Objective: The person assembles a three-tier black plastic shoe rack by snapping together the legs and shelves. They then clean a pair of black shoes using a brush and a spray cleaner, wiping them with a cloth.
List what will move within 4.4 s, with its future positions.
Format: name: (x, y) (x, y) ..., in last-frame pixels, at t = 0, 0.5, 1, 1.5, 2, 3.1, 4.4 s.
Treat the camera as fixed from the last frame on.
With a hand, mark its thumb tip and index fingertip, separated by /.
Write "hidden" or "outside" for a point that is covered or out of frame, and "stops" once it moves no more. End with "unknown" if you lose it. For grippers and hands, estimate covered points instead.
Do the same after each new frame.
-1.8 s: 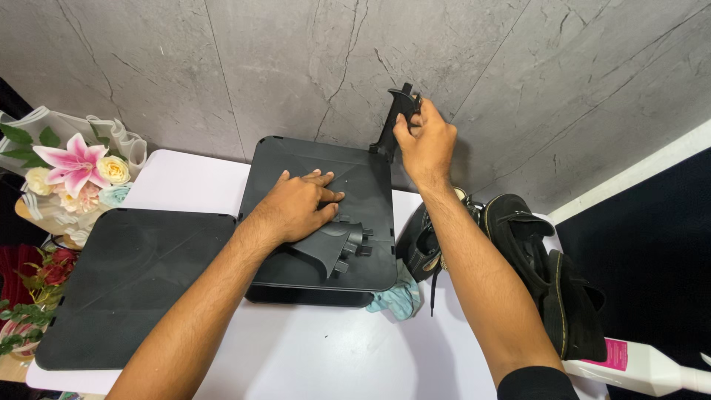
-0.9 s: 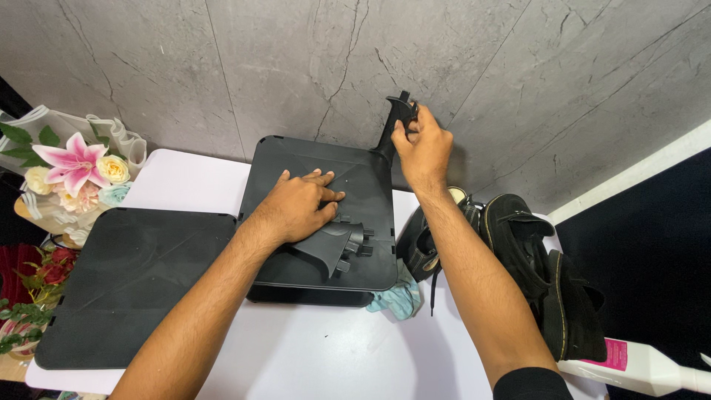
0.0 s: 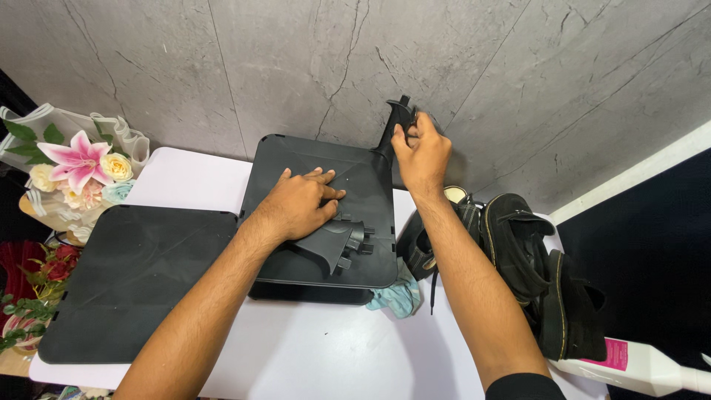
flat black plastic side support: (328, 242) (328, 242) (328, 242) (328, 242) (303, 247) (443, 204) (401, 220)
left hand: (333, 206)/(337, 196) (332, 205)/(336, 195) (340, 197)/(324, 199) (259, 215)/(256, 203) (278, 260)/(257, 212) (304, 223)/(309, 197) (301, 219)/(303, 193)
right hand: (397, 128)/(406, 126) (397, 126)/(407, 124) (390, 182)/(413, 152) (359, 252)/(359, 227) (329, 291)/(339, 235) (448, 236)/(413, 223) (388, 260)/(390, 222)

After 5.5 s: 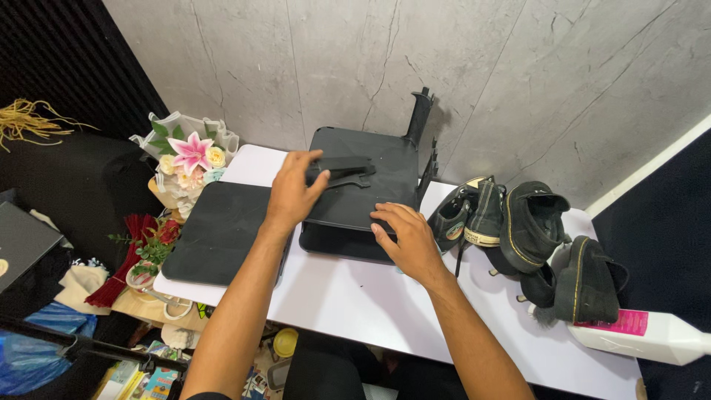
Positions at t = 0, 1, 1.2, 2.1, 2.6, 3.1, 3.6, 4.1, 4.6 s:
black plastic corner leg: (337, 166) (351, 168) (349, 162) (331, 110) (322, 88) (322, 91) stops
left hand: (326, 174)/(317, 152) (307, 166)/(315, 154) (305, 167)/(312, 155) (322, 133)/(320, 117) (321, 105)/(313, 101) (320, 106)/(313, 102) (320, 108)/(313, 105) stops
right hand: (374, 229)/(374, 216) (371, 180)/(375, 176) (376, 171)/(379, 162) (361, 144)/(374, 113) (360, 184)/(359, 172) stops

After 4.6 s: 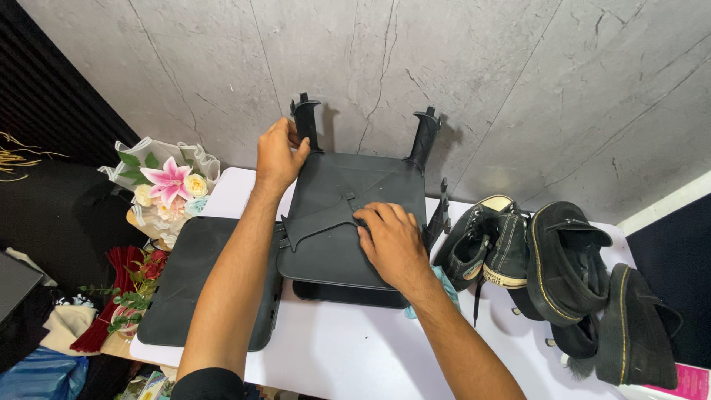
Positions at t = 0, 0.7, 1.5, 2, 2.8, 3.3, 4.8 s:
black plastic corner leg: (306, 124) (305, 126) (307, 157) stops
flat black plastic side support: (320, 221) (320, 221) (284, 211) (272, 203) (279, 217) (282, 224) (274, 250)
left hand: (307, 139)/(296, 135) (309, 143)/(296, 141) (298, 218)/(296, 189) (273, 224)/(282, 201) (284, 231)/(290, 203) (288, 234)/(292, 204) (282, 269)/(272, 243)
right hand: (360, 233)/(359, 216) (360, 231)/(359, 216) (367, 229)/(371, 203) (369, 235)/(374, 205) (369, 235)/(372, 205) (371, 234)/(373, 204) (416, 282)/(419, 270)

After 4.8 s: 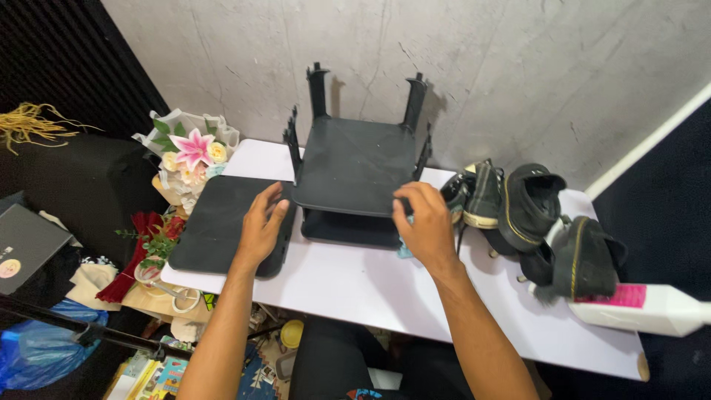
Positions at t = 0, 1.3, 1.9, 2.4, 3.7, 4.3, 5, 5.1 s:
black plastic shelf panel: (229, 224) (217, 222) (164, 131) (286, 87) (375, 137) (355, 148) (339, 152) (335, 151)
light blue cloth: (407, 248) (432, 212) (456, 176) (415, 118) (317, 85) (340, 145) (366, 164) (380, 138)
left hand: (286, 201)/(278, 182) (165, 231)/(153, 231) (134, 188)/(120, 166) (244, 143)/(226, 128) (313, 172)/(305, 140) (304, 195)/(297, 164) (293, 190)/(286, 168) (296, 186)/(287, 165)
right hand: (397, 204)/(400, 194) (430, 220)/(441, 207) (454, 195)/(472, 170) (415, 147)/(434, 113) (326, 133)/(313, 83) (345, 192)/(333, 146) (368, 195)/(358, 157) (382, 165)/(380, 129)

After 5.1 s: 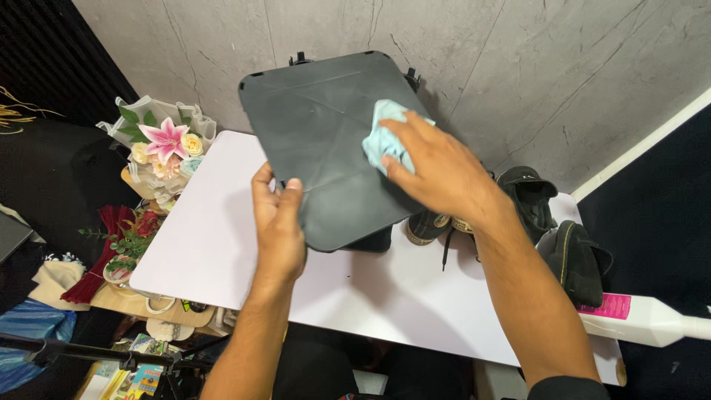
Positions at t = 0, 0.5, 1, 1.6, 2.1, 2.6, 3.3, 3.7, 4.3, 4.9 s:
flat black plastic side support: hidden hidden hidden hidden hidden hidden (420, 154) (430, 125) (427, 136) (394, 146)
black plastic shelf panel: (342, 147) (357, 155) (354, 144) (362, 156) (318, 138) (326, 126) (325, 96) (307, 71) (337, 62) (319, 55)
light blue cloth: (390, 136) (348, 124) (320, 127) (347, 190) (435, 156) (423, 235) (435, 239) stops
black plastic tiered shoe rack: (370, 242) (370, 242) (370, 242) (370, 242) (370, 242) (370, 242) (370, 242) (350, 162) (341, 186) (315, 163)
left hand: (294, 182)/(284, 158) (307, 186)/(299, 161) (294, 174)/(286, 148) (301, 193)/(297, 166) (263, 176)/(252, 144) (250, 154)/(251, 125) (241, 122)/(253, 98) (221, 78)/(238, 73) (248, 63)/(265, 66) (229, 51)/(242, 59)
right hand: (386, 163)/(384, 125) (347, 157)/(338, 115) (316, 162)/(301, 116) (340, 244)/(330, 190) (418, 192)/(422, 155) (414, 261)/(420, 233) (396, 177)/(402, 160) (407, 160)/(410, 144) (413, 128)/(403, 133) (392, 140)/(415, 120)

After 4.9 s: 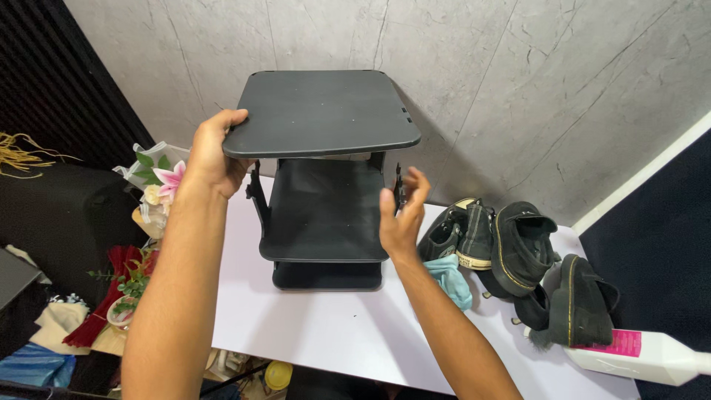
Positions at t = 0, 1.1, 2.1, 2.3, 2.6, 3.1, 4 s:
black plastic shelf panel: (322, 112) (341, 108) (329, 115) (326, 117) (324, 117) (324, 123) (327, 145)
left hand: (241, 110)/(252, 117) (234, 98)/(256, 99) (218, 106)/(247, 102) (213, 108)/(243, 101) (212, 111)/(240, 103) (214, 127)/(238, 116) (234, 169)/(246, 144)
right hand: (390, 188)/(411, 169) (423, 131)/(424, 112) (412, 145)/(415, 121) (408, 145)/(409, 124) (408, 146)/(407, 125) (413, 151)/(406, 129) (411, 175)/(401, 154)

